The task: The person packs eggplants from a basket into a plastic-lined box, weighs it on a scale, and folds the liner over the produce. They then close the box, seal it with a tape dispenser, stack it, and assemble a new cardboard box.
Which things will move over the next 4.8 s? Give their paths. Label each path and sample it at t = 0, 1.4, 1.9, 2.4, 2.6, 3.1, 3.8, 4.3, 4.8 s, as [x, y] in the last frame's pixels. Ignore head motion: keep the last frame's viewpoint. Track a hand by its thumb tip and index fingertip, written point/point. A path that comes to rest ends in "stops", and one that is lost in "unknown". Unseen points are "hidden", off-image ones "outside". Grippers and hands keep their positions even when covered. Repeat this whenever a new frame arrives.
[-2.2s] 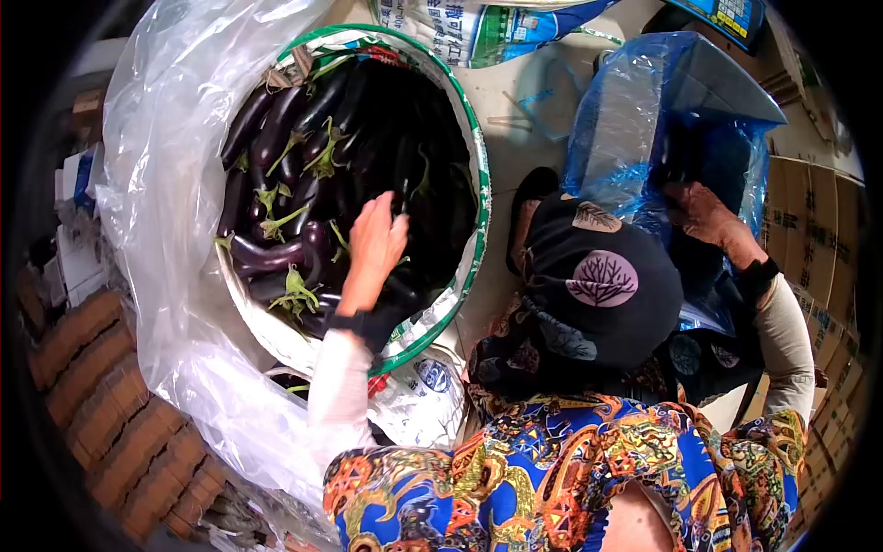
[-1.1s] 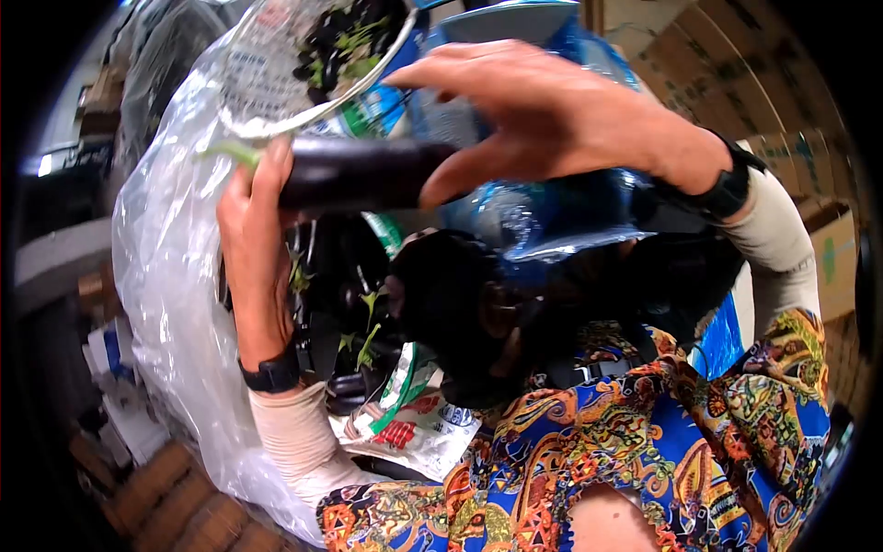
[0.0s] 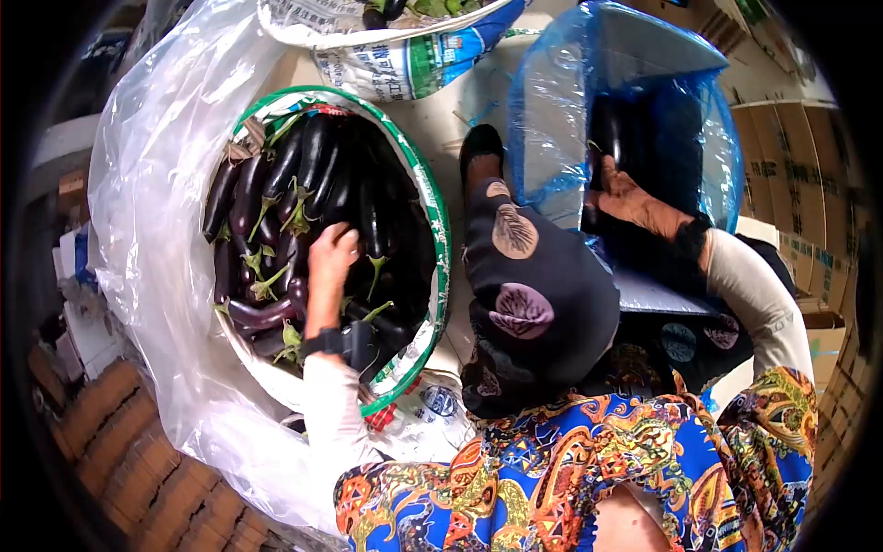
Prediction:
purple eggplant: [597, 201] [600, 205] [582, 210] stops
thick dark eggplant: [338, 204] [324, 205] [327, 204] [690, 148] [683, 195] [660, 227] [598, 206] [597, 203] [597, 192]
left hand: [353, 232]/[350, 225] [340, 233]/[311, 211] [328, 285]/[354, 209] [656, 228]/[629, 160] [617, 220]/[601, 179] [457, 185]/[455, 172] [435, 191]/[434, 184] [347, 206]/[353, 198] [388, 247]/[359, 232]
right hand: [576, 201]/[612, 159] [570, 216]/[603, 169] [569, 205]/[590, 174] [705, 117]/[658, 104] [667, 186]/[653, 142] [648, 224]/[637, 183] [579, 237]/[590, 220] [575, 236]/[586, 217] [584, 210]/[613, 212]

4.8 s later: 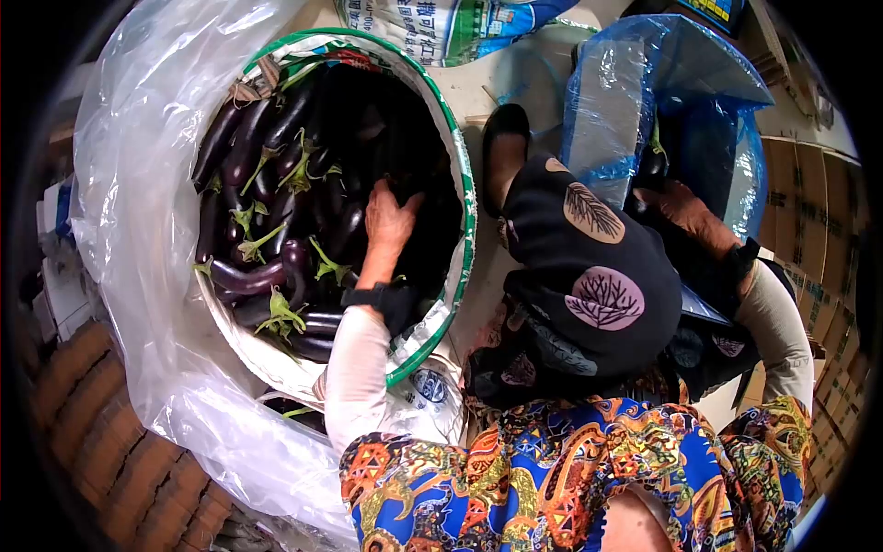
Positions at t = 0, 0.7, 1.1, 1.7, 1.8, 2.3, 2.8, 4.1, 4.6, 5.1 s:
long dark eggplant: hidden [434, 204] [395, 196] [743, 168] [781, 216] [661, 191] [663, 190] [677, 201] stops
dark purple eggplant: hidden hidden hidden hidden hidden hidden hidden [346, 110] [442, 8] [732, 154]
left hand: [418, 197]/[387, 177] [457, 207]/[429, 195] [372, 208]/[401, 184] [679, 50]/[651, 92] [754, 140]/[731, 135] [662, 197]/[644, 134] [627, 227]/[659, 161] [357, 119]/[340, 128] [406, 77]/[396, 41] [704, 109]/[751, 63]
right hand: [633, 192]/[657, 201] [638, 188]/[656, 193] [642, 193]/[661, 189] [716, 172]/[732, 135] [713, 171]/[734, 133] [699, 163]/[724, 123] [693, 170]/[720, 124] [720, 159]/[720, 136] [759, 157]/[762, 122] [737, 193]/[741, 156]

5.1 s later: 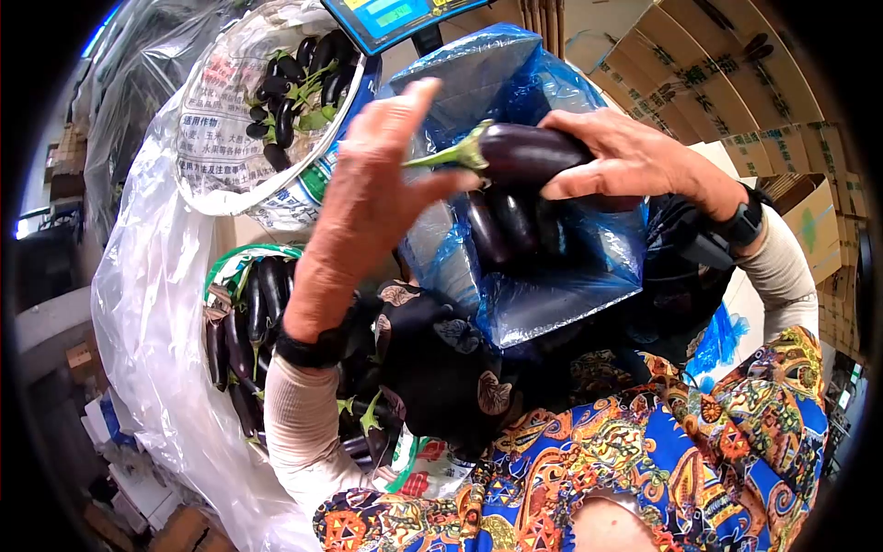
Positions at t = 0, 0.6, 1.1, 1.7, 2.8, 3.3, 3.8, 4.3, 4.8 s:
dark purple eggplant: [531, 155] [501, 135] [482, 125] [487, 120] [492, 127] [485, 128] [485, 128] [493, 125] [494, 120]
left hand: [454, 166]/[440, 81] [391, 190]/[387, 172] [422, 178]/[396, 150] [425, 185]/[406, 156] [430, 183]/[408, 156] [428, 186]/[407, 157] [427, 188]/[406, 158] [419, 201]/[402, 165] [354, 302]/[349, 279]
right hand: [552, 192]/[552, 139] [525, 148]/[510, 109] [502, 148]/[491, 117] [511, 135]/[490, 95] [507, 151]/[486, 112] [503, 145]/[479, 107] [501, 135]/[486, 113] [525, 138]/[513, 99] [558, 233]/[545, 201]

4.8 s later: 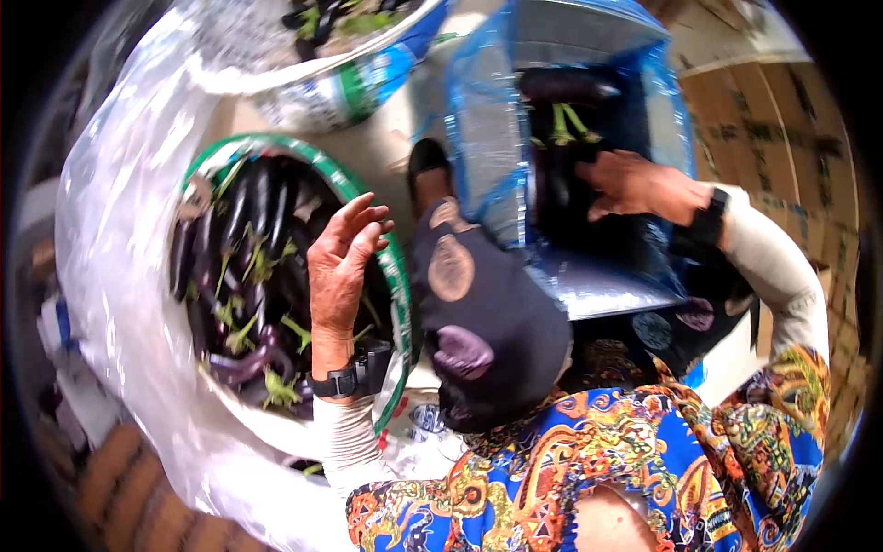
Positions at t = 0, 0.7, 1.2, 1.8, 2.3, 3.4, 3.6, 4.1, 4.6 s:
glossy dark eggplant: hidden [329, 242] [291, 217] [598, 57] [366, 164] [579, 76] [577, 79] [570, 85] [560, 87]
left hand: [375, 224]/[370, 197] [358, 258]/[326, 254] [291, 252]/[296, 216] [534, 133]/[541, 49] [366, 229]/[363, 185] [571, 93]/[565, 66] [567, 89]/[562, 66] [553, 81]/[555, 71] [564, 79]/[551, 74]
right hand: [595, 216]/[589, 181] [619, 231]/[619, 210] [631, 176]/[636, 156] [630, 137]/[633, 121] [582, 129]/[590, 116] [547, 128]/[556, 118] [544, 131]/[554, 121] [525, 172]/[520, 148] [581, 133]/[574, 128]

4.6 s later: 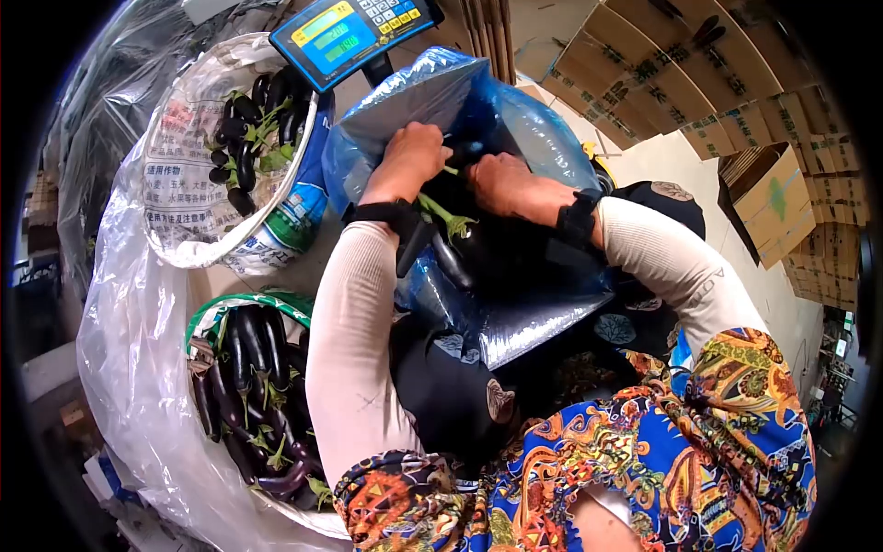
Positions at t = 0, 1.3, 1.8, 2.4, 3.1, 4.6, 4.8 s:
slender black eggplant: hidden hidden [349, 387] [314, 207] [417, 201] [431, 219] [431, 219]
plump purple eggplant: hidden hidden hidden hidden hidden [309, 334] [287, 371]
left hand: [443, 146]/[434, 145] [313, 271]/[311, 256] [368, 394]/[339, 394] [370, 299]/[292, 231] [343, 344]/[342, 330] [323, 339]/[306, 336] [300, 410]/[295, 392]
right hand: [478, 188]/[474, 184] [463, 207]/[453, 195] [510, 159]/[506, 150] [358, 266]/[354, 222] [421, 229]/[442, 198] [466, 241]/[457, 227] [448, 245]/[431, 229]

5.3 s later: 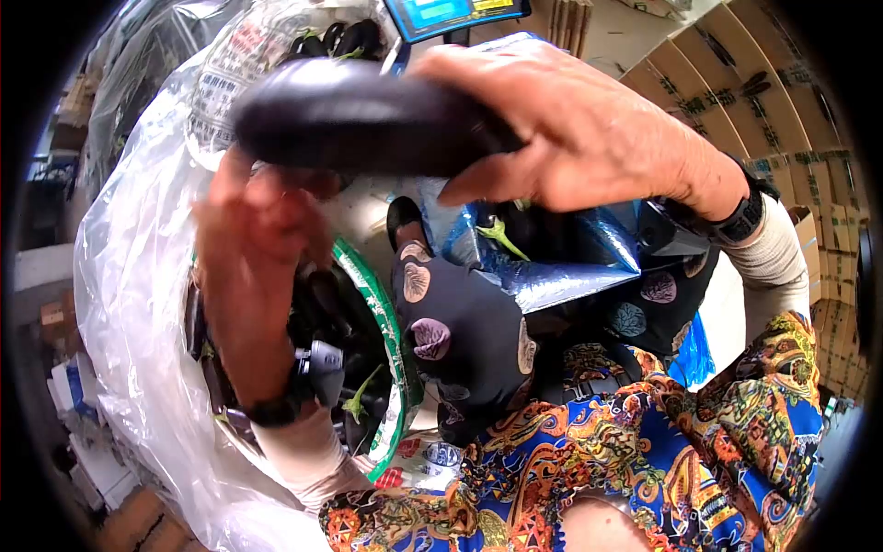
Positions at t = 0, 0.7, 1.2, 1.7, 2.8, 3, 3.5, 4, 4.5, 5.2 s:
plump purple eggplant: [375, 124] [515, 140] [494, 147] [475, 153] [469, 141] [467, 139] [472, 140] [520, 131] stops
long-stemmed purple eggplant: hidden hidden hidden hidden hidden [308, 238] [281, 303] [375, 159] [546, 157] [548, 120]
left hand: [187, 209]/[268, 150] [387, 234]/[390, 223] [338, 262]/[340, 248] [381, 319]/[360, 323] [328, 258]/[308, 258] [332, 245]/[319, 254] [292, 319]/[288, 290] [393, 187]/[369, 120] [519, 143]/[544, 130] [553, 295]/[578, 227]
right hand: [468, 197]/[422, 106] [495, 177]/[532, 152] [496, 160]/[529, 145] [494, 168]/[522, 136] [505, 167]/[528, 133] [502, 166]/[529, 133] [501, 166]/[523, 125] [532, 206]/[538, 161] [554, 266]/[548, 236] [576, 238]/[584, 212]

